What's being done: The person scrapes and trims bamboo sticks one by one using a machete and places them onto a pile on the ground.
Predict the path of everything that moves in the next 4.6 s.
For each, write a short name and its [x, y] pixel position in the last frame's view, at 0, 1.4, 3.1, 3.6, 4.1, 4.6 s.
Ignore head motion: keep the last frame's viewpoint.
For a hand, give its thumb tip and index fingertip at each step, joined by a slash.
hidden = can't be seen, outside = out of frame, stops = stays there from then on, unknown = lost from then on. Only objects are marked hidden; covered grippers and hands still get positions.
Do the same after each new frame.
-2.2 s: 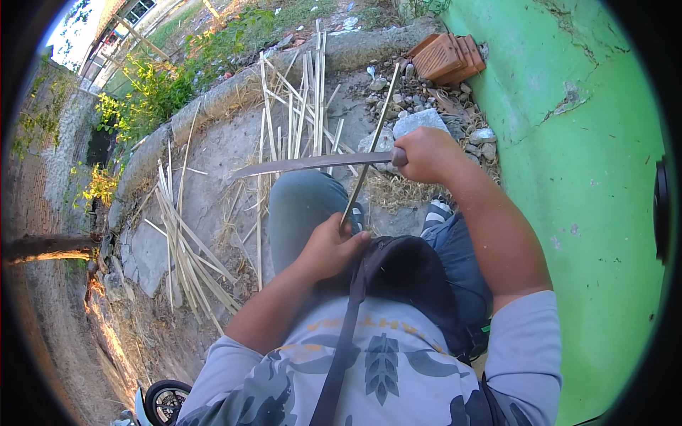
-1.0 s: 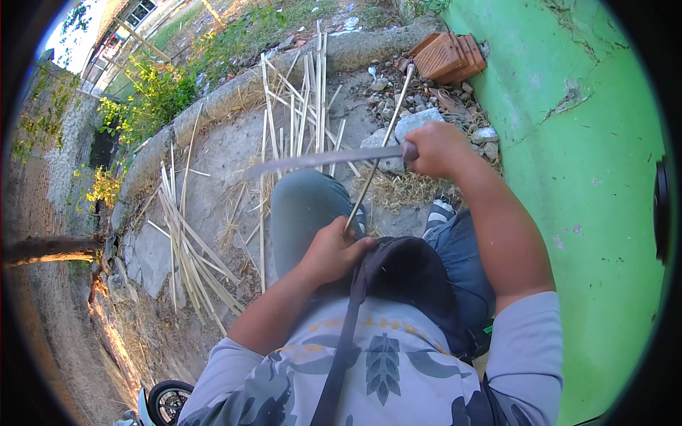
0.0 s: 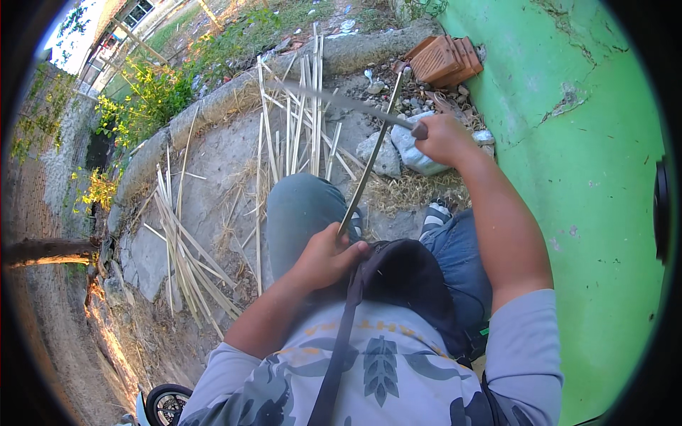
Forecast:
machete: [355, 104] [318, 139] [311, 176] [309, 146] [312, 182] [328, 117]
bamboo stick: [363, 177] [358, 184] [355, 187] [351, 185] [355, 189] [356, 187]
left hand: [365, 246]/[344, 245] [339, 224]/[345, 238] [343, 221]/[347, 231] [341, 219]/[345, 230] [343, 222]/[346, 233] [347, 222]/[350, 232]
right hand: [421, 141]/[418, 135] [408, 148]/[410, 141] [392, 163]/[395, 160] [396, 157]/[400, 153] [400, 156]/[403, 153] [412, 140]/[416, 137]

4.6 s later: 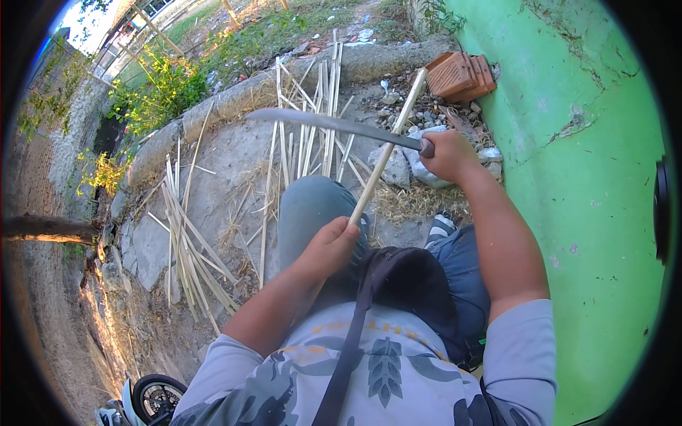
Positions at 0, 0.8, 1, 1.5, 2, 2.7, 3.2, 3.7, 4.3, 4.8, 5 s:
machete: [343, 125] [343, 126] [351, 125] [345, 120] [342, 130] [364, 99] [344, 138] [361, 104] [358, 107] [375, 91] [341, 146]
bamboo stick: [367, 194] [365, 194] [374, 196] [357, 202] [364, 205] [364, 202] [364, 200] [365, 202] [360, 199] [360, 198] [351, 200]
left hand: [356, 227]/[357, 237] [353, 227]/[359, 241] [360, 229]/[364, 240] [351, 235]/[352, 250] [354, 235]/[353, 249] [353, 233]/[353, 246] [350, 232]/[353, 248] [351, 234]/[350, 250] [343, 240]/[344, 252] [341, 242]/[342, 255] [334, 240]/[337, 253]
right hand: [422, 152]/[425, 150] [428, 149]/[434, 145] [434, 150]/[439, 144] [428, 155]/[433, 153] [427, 152]/[432, 152] [433, 143]/[439, 142] [431, 149]/[436, 147] [440, 141]/[444, 139] [441, 141]/[445, 139] [448, 132]/[451, 132] [428, 149]/[432, 145]

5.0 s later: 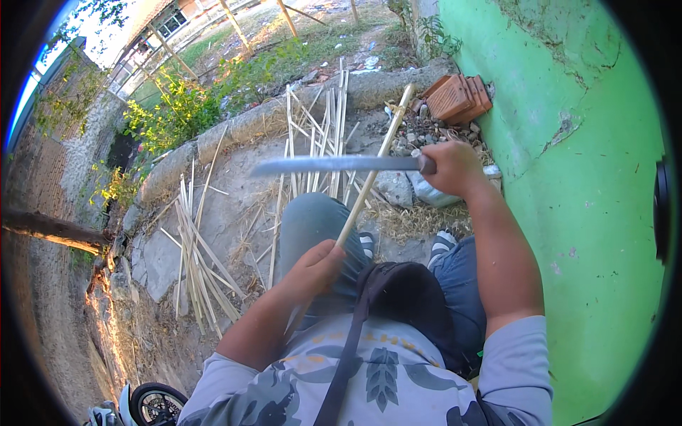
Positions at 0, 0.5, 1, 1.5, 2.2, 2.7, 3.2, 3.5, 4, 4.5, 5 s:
machete: [346, 163] [350, 146] [347, 156] [345, 160] [373, 116] [365, 131] [338, 185] [428, 83] [454, 82] [455, 71] [470, 79]
bamboo stick: [355, 211] [346, 209] [348, 209] [347, 212] [352, 211] [353, 217] [346, 218] [335, 222] [255, 237] [158, 203] hidden
left hand: [338, 247]/[342, 259] [330, 254]/[332, 266] [330, 256]/[331, 270] [329, 261]/[328, 274] [326, 269]/[326, 280] [320, 275]/[320, 287] [312, 274]/[315, 289] [302, 280]/[301, 295] [258, 259]/[265, 265] [170, 209]/[159, 207] [316, 290]/[304, 288]
right hand: [424, 164]/[428, 160] [427, 161]/[430, 159] [423, 161]/[428, 160] [425, 162]/[429, 158] [436, 149]/[440, 148] [436, 151]/[439, 150] [420, 172]/[421, 168] [464, 137]/[469, 135] [472, 138]/[478, 137] [474, 139]/[480, 144] [477, 141]/[485, 146]

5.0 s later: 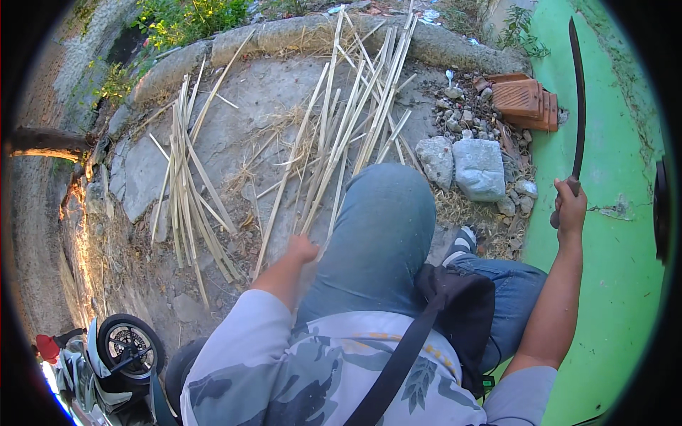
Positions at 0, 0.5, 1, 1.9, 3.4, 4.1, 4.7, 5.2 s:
machete: [581, 119] [570, 108] [566, 107] [561, 106] [560, 101] [551, 105] [551, 112] [545, 115]
bunch of bamboo strips: [334, 162] [334, 160] [340, 162] [352, 151] [187, 142] [194, 174] stops
left hand: [318, 244]/[304, 237] [314, 238]/[300, 229] [320, 250]/[312, 245] [326, 235]/[323, 233] [199, 219]/[189, 222] [303, 229]/[281, 219] [355, 209]/[345, 194] [361, 192]/[353, 186]
right hand: [558, 178]/[562, 187] [550, 169]/[554, 178] [545, 167]/[550, 176] [545, 169]/[550, 178] [543, 165]/[549, 175] [537, 165]/[544, 174] [535, 169]/[540, 178] [531, 170]/[537, 179]

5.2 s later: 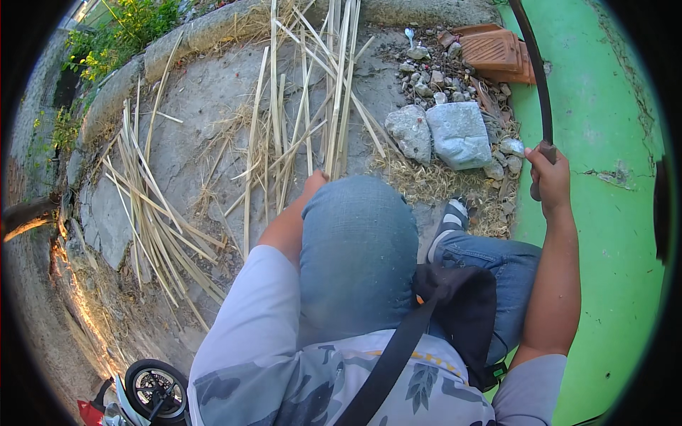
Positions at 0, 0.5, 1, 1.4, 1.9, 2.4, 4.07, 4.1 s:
machete: [541, 83] [533, 77] [497, 54] [406, 104] [457, 79] [419, 138] [444, 113] [426, 140]
bamboo stick: [339, 91] [322, 89] [286, 112] [285, 71] [465, 107] [491, 133] [486, 148] [486, 151]
left hand: [333, 183]/[324, 178] [303, 177]/[293, 175] [264, 194]/[256, 200] [256, 220]/[257, 225] [376, 249]/[359, 241] [413, 265]/[387, 252] [369, 294]/[355, 285] [369, 294]/[354, 285]
right hand: [527, 149]/[535, 159] [521, 148]/[528, 156] [509, 149]/[513, 147] [490, 175]/[497, 167] [511, 178]/[515, 172] [519, 186]/[521, 181] [523, 182]/[525, 175] [524, 181]/[525, 175]

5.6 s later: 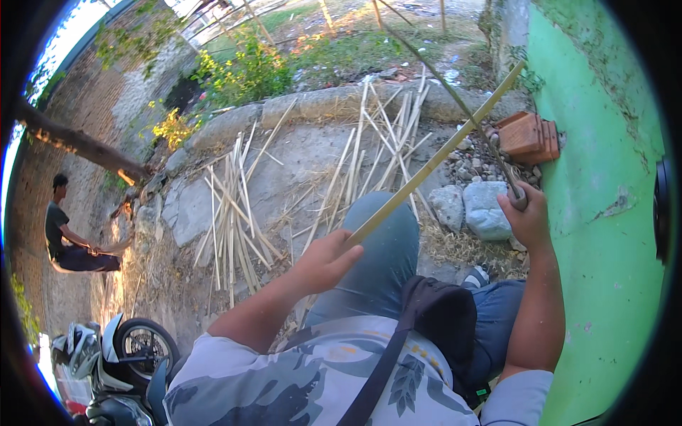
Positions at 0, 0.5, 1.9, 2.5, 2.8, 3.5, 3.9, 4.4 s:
machete: [458, 101] [405, 155] [387, 171] [388, 174] [393, 168] [398, 170] [399, 172] [482, 119]
bamboo stick: [421, 176] [416, 176] [441, 179] [447, 174] [448, 172] [454, 173] [457, 185] [436, 178]
left hand: [356, 248]/[353, 243] [356, 220]/[363, 231] [405, 220]/[402, 234] [394, 228]/[391, 241] [387, 234]/[384, 248] [367, 246]/[362, 257] [366, 254]/[358, 262] [350, 253]/[345, 262]
right hand: [501, 196]/[510, 200] [480, 207]/[489, 204] [474, 201]/[480, 199] [478, 198]/[484, 199] [478, 200]/[483, 198] [486, 195]/[490, 196] [486, 195]/[489, 193] [509, 188]/[513, 186]

